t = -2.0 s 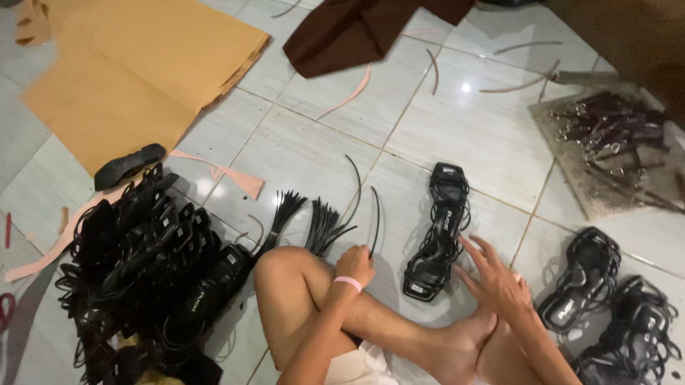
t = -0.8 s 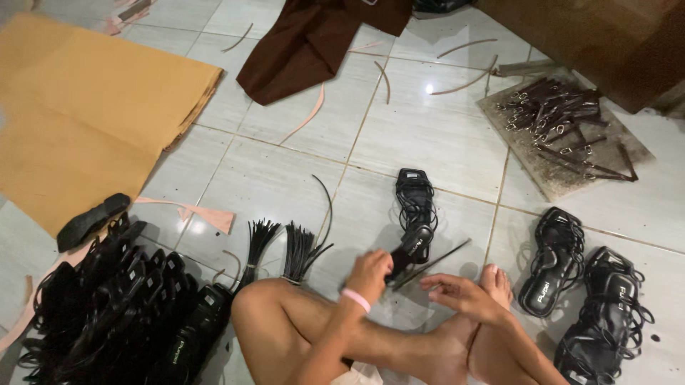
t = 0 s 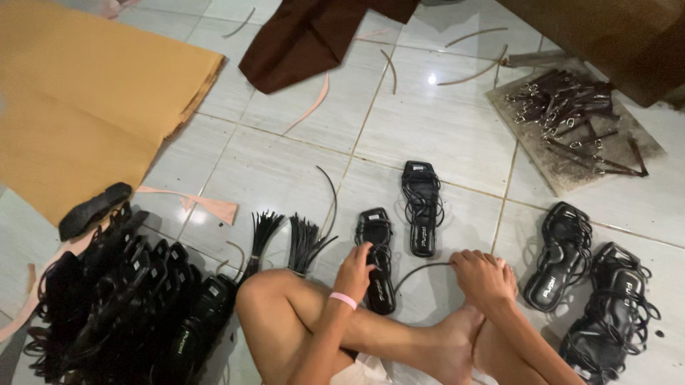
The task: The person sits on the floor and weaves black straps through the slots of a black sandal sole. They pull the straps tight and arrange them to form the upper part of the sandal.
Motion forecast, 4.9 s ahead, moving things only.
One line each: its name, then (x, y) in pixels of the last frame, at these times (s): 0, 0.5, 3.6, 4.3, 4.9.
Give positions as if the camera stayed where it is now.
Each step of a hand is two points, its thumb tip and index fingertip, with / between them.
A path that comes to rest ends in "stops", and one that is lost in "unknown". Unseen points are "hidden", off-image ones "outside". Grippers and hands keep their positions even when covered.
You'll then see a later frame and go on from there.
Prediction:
black strappy sandal: (376, 260) (404, 271) hidden (451, 261) (435, 267)
thin black strap: (426, 265) (488, 219) hidden hidden (478, 303)
left hand: (367, 264)/(370, 245) (383, 279)/(399, 267) unknown
right hand: (459, 270)/(455, 264) (477, 253)/(478, 236) (536, 316)/(525, 297) (471, 297)/(481, 277) (475, 299)/(478, 283)

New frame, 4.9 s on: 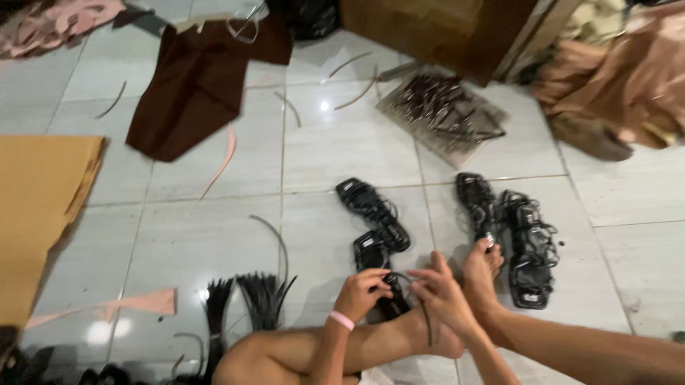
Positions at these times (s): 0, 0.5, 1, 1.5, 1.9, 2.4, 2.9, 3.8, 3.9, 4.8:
black strappy sandal: (379, 273) (358, 279) (358, 278) stops
thin black strap: (417, 291) (387, 290) (396, 298) (374, 277) (384, 263) (376, 257) (391, 268) (365, 287) (362, 285) (363, 279)
left hand: (388, 292)/(385, 287) (367, 282)/(359, 283) (365, 277)/(359, 278) (363, 273)/(354, 275) (361, 272)/(358, 273) (360, 277)/(358, 275) (359, 271)/(354, 271) stops
right hand: (414, 289)/(410, 274) (406, 305)/(402, 294) (418, 321)/(412, 309) (381, 295)/(384, 287) (409, 277)/(408, 268) (390, 273)/(388, 262) (412, 295)/(418, 263) (366, 303)/(368, 301) (356, 305)/(356, 305) (354, 292)/(353, 289)

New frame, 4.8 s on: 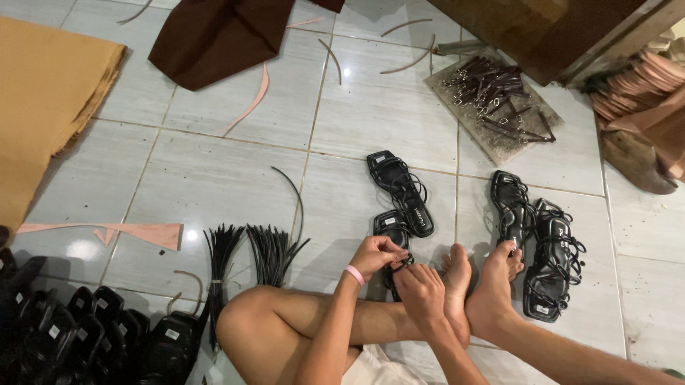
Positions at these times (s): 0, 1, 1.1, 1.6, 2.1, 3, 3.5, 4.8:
black strappy sandal: (395, 257) (394, 259) (394, 260) (393, 260) (393, 258) (398, 263) (395, 262) (393, 290)
thin black strap: (408, 262) (432, 274) (436, 277) (436, 263) (438, 274) (428, 278) (432, 284) (428, 297)
left hand: (404, 253)/(398, 252) (405, 257)/(402, 256) (405, 257)/(403, 256) (401, 253)/(402, 255) (403, 251)/(403, 256) (404, 270)/(408, 252) (405, 273)/(408, 262) (405, 293)/(407, 280)
right hand: (399, 274)/(400, 270) (464, 285)/(457, 289) (469, 292)/(462, 298) (438, 279)/(431, 269) (424, 274)/(417, 279) (418, 280)/(411, 285) (419, 286)/(413, 288) (418, 300)/(414, 294)

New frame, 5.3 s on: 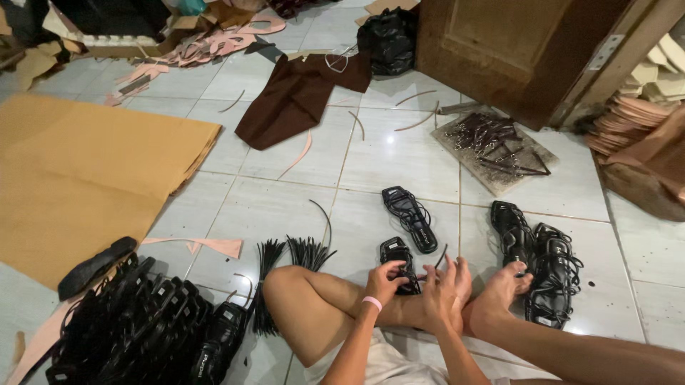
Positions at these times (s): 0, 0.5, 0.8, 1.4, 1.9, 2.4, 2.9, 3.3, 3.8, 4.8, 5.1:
thin black strap: (432, 268) (413, 278) (409, 280) hidden hidden hidden hidden hidden hidden hidden hidden
left hand: (407, 281)/(403, 264) (403, 278)/(401, 266) (403, 278)/(402, 269) (398, 272)/(400, 262) (390, 270)/(391, 261) (396, 282)/(404, 279) (396, 276)/(398, 272) (389, 276)/(393, 273) (394, 280)/(397, 278) (400, 275)/(397, 275) (399, 274)/(396, 274)
right hand: (433, 268)/(450, 255) (421, 281)/(418, 274) (419, 281)/(417, 275) (408, 282)/(406, 266) (407, 275)/(406, 265) (414, 278)/(410, 266) (410, 277)/(407, 265) (405, 276)/(404, 265) (406, 278)/(403, 266) (413, 277)/(414, 269) (412, 278)/(409, 269)

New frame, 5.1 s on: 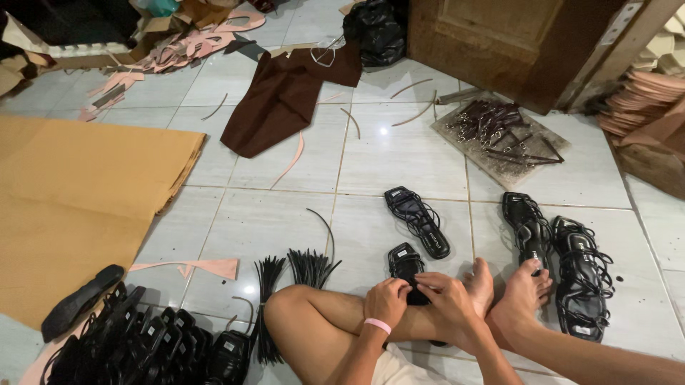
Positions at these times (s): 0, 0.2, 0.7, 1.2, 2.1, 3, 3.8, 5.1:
left hand: (409, 287)/(406, 287) (412, 287)/(407, 282) (415, 284)/(413, 270) (417, 284)/(413, 275) (406, 281)/(405, 280) (407, 279)/(402, 281) (413, 283)/(410, 274) (409, 282)/(413, 274)
right hand: (423, 289)/(419, 279) (425, 284)/(419, 276) (423, 277)/(420, 274) (423, 271)/(423, 269) (413, 287)/(414, 278) (410, 288)/(415, 282) (425, 291)/(418, 281) (416, 301)/(411, 282)

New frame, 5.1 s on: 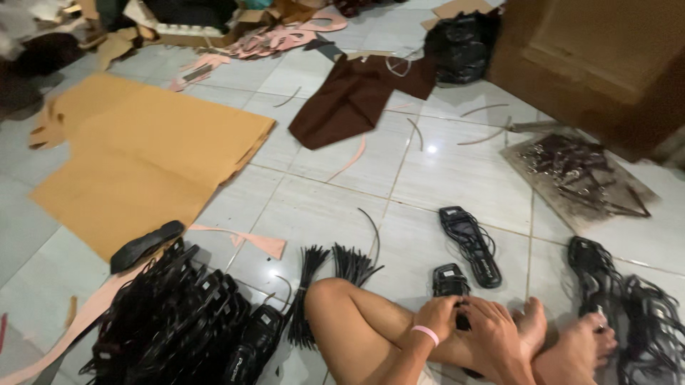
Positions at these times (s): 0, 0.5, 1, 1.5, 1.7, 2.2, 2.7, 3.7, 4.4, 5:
left hand: (457, 308)/(462, 300) (462, 306)/(462, 295) (457, 307)/(461, 300) (464, 317)/(464, 297) (467, 320)/(463, 300) (467, 317)/(461, 304) (468, 317)/(464, 308) (470, 330)/(471, 309) (470, 319)/(467, 308) (462, 304)/(462, 304)
right hand: (463, 329)/(461, 308) (467, 320)/(464, 300) (464, 319)/(462, 304) (480, 323)/(474, 307) (482, 313)/(477, 297) (473, 311)/(470, 305) (478, 309)/(474, 304) (481, 316)/(478, 310) stops

